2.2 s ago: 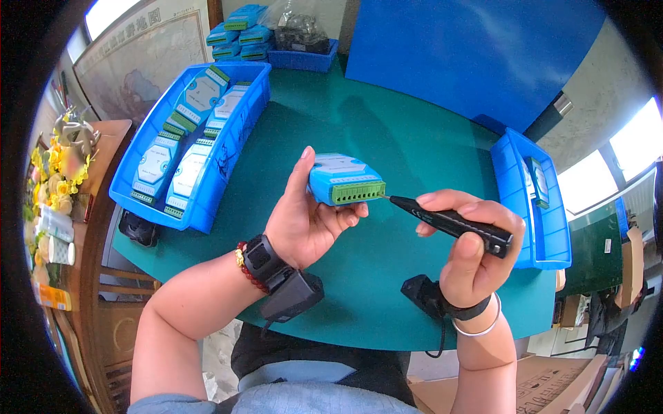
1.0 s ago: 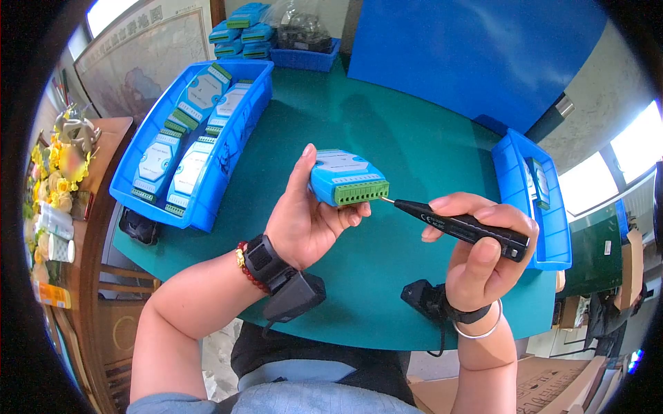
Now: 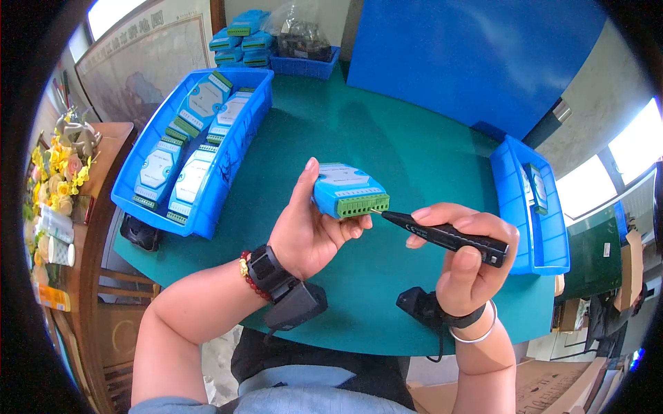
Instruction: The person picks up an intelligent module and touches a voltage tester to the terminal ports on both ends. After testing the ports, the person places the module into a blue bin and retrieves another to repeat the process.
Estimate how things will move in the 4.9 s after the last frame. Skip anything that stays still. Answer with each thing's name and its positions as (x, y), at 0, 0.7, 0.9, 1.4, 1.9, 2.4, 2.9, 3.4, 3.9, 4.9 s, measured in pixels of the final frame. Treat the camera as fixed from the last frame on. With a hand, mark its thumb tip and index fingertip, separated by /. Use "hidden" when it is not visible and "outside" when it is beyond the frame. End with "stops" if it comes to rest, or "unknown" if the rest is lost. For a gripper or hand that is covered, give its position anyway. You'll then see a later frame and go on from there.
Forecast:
black voltage tester pen: (443, 235) (437, 243) (447, 236) (430, 249) (438, 235) (427, 251) (440, 233) (426, 245) (420, 252) (415, 256)
right hand: (468, 259)/(471, 220) (437, 266)/(454, 233) (470, 262)/(471, 220) (427, 277)/(441, 237) (462, 258)/(466, 219) (424, 285)/(432, 238) (462, 257)/(462, 217) (425, 267)/(439, 234) (414, 277)/(426, 241) (390, 281)/(410, 262)

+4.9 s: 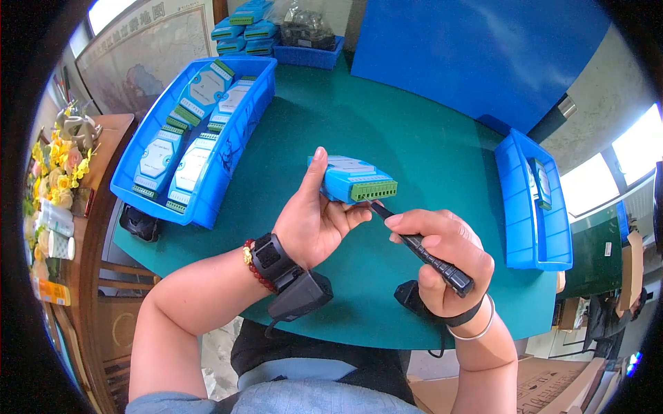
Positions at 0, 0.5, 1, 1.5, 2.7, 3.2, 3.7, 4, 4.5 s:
blue module with green terminals: (356, 178) (357, 180) (358, 181) (354, 177) (556, 222) (549, 227) (550, 234) stops
black voltage tester pen: (422, 246) (437, 229) (434, 235) (416, 251) (569, 225) (557, 216) (531, 207) (459, 206) (472, 189)
blue module with green terminals: (206, 90) (206, 90) (206, 90) (206, 90) (206, 90) (206, 90) (210, 84) (212, 81) (198, 49)
left hand: (316, 151)/(355, 165) (314, 148)/(355, 167) (317, 150)/(357, 166) (316, 147)/(358, 161) (385, 204)/(404, 198) (389, 213)/(403, 209) (192, 30)/(198, 23) (216, 83)/(205, 80) (202, 24)/(221, 29)
right hand: (395, 272)/(416, 252) (458, 257)/(464, 213) (434, 264)/(448, 227) (401, 270)/(427, 244) (553, 244)/(562, 232) (553, 228)/(562, 225) (561, 171)/(527, 166) (485, 177)/(457, 173) (492, 173)/(476, 162)

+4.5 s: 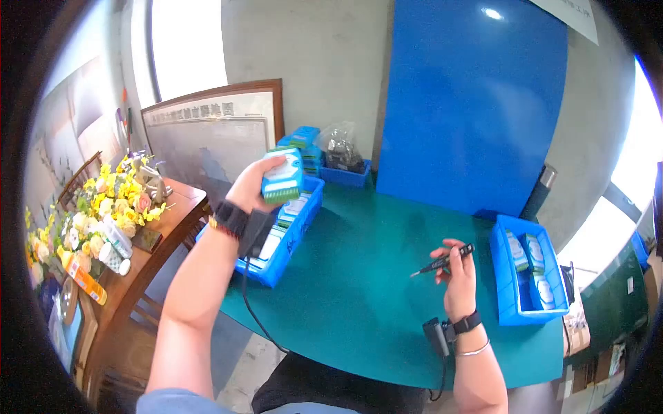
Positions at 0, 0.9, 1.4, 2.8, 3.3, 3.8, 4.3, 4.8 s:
black voltage tester pen: (443, 261) (436, 251) (430, 261) (413, 280) (414, 276) (420, 274) stops
blue module with green terminals: (282, 174) (375, 249) (373, 254) (376, 260) (380, 266) (375, 257) stops
left hand: (285, 160)/(294, 163) (350, 238)/(387, 234) (346, 239)/(389, 243) (348, 242)/(388, 249) (355, 248)/(392, 258) (348, 241)/(387, 246) stops
right hand: (455, 248)/(446, 244) (452, 245)/(443, 225) (441, 266)/(437, 245) (425, 291)/(420, 282) (420, 282)/(415, 287) (436, 284)/(426, 270) (400, 302)/(425, 274) (417, 301)/(429, 269)

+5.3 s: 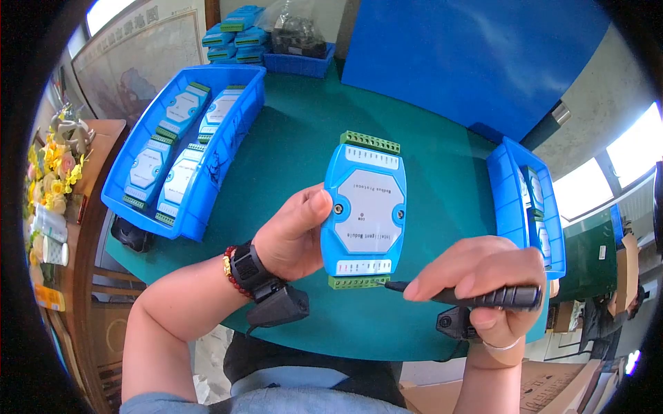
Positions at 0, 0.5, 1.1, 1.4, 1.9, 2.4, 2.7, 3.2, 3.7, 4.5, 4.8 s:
black voltage tester pen: (463, 295) (458, 286) (459, 272) (463, 281) (465, 280) (459, 285) (460, 270) (460, 273) (464, 270) (450, 274) (449, 271)
blue module with green terminals: (365, 210) (360, 200) (362, 204) (359, 198) (356, 195) (359, 198) (361, 203) (357, 198) (355, 195) (359, 200) (359, 200)
left hand: (319, 188)/(375, 187) (314, 174)/(369, 177) (318, 173)/(369, 179) (311, 169)/(370, 174) (305, 168)/(368, 169) (318, 180)/(368, 176) (325, 195)/(367, 180) (315, 181)/(365, 173) (318, 182)/(363, 172) (315, 172)/(369, 179) (315, 170)/(370, 176)
right hand: (459, 326)/(455, 289) (454, 320)/(444, 279) (422, 309)/(442, 261) (442, 321)/(454, 266) (480, 331)/(482, 258) (420, 336)/(458, 261) (417, 305)/(473, 248) (419, 314)/(475, 246) (464, 313)/(493, 235) (470, 300)/(453, 261) (456, 296)/(449, 249)

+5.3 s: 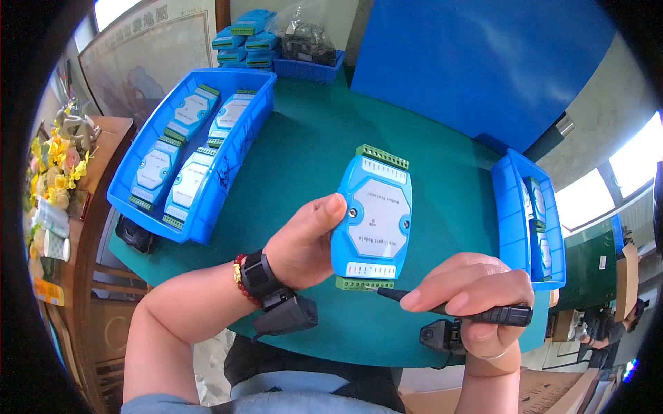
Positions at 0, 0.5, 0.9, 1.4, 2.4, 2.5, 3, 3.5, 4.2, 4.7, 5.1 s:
black voltage tester pen: (456, 307) (438, 352) (440, 351) (436, 359) (444, 334) (449, 337) (480, 330) (457, 309) (449, 296) (450, 304) (441, 332)
blue module with green terminals: (383, 244) (395, 275) (396, 285) (396, 290) (390, 263) (389, 254) (384, 243) (378, 226) (379, 229) (378, 225) (384, 238)
right hand: (478, 345)/(449, 311) (448, 382)/(434, 357) (443, 376)/(438, 354) (455, 387)/(436, 364) (453, 359)/(449, 331) (451, 357)/(464, 336) (519, 364)/(516, 328) (467, 363)/(465, 293) (444, 335)/(440, 291) (448, 346)/(447, 311) (432, 354)/(441, 333)

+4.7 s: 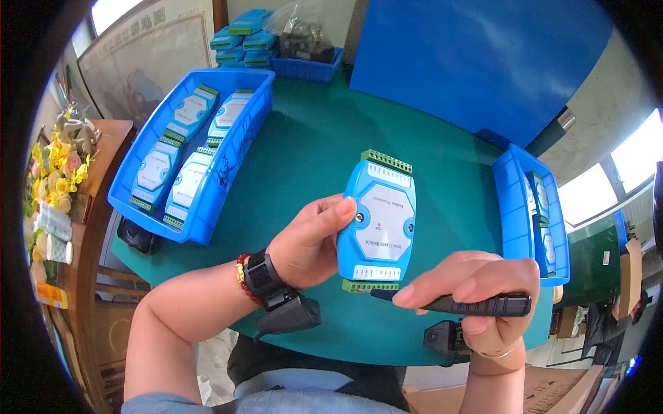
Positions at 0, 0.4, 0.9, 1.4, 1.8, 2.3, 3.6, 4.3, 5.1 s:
black voltage tester pen: (452, 302) (442, 331) (464, 312) (454, 294) (459, 265) (493, 229) (491, 253) (471, 280) (478, 267)
blue module with green terminals: (378, 221) (385, 235) (377, 219) (379, 224) (372, 216) (365, 197) (367, 203) (370, 207) (371, 209)
left hand: (345, 194)/(385, 203) (360, 211)/(393, 216) (348, 192)/(387, 203) (358, 210)/(384, 200) (352, 199)/(370, 183) (323, 170)/(375, 179) (325, 178)/(370, 182) (329, 183)/(374, 188) (330, 185)/(374, 190)
right hand: (449, 346)/(448, 309) (433, 353)/(442, 332) (489, 355)/(473, 318) (423, 339)/(477, 258) (442, 290)/(489, 210) (552, 229)/(536, 194) (523, 274)/(521, 244) (466, 311)/(490, 276) (493, 290)/(502, 260)

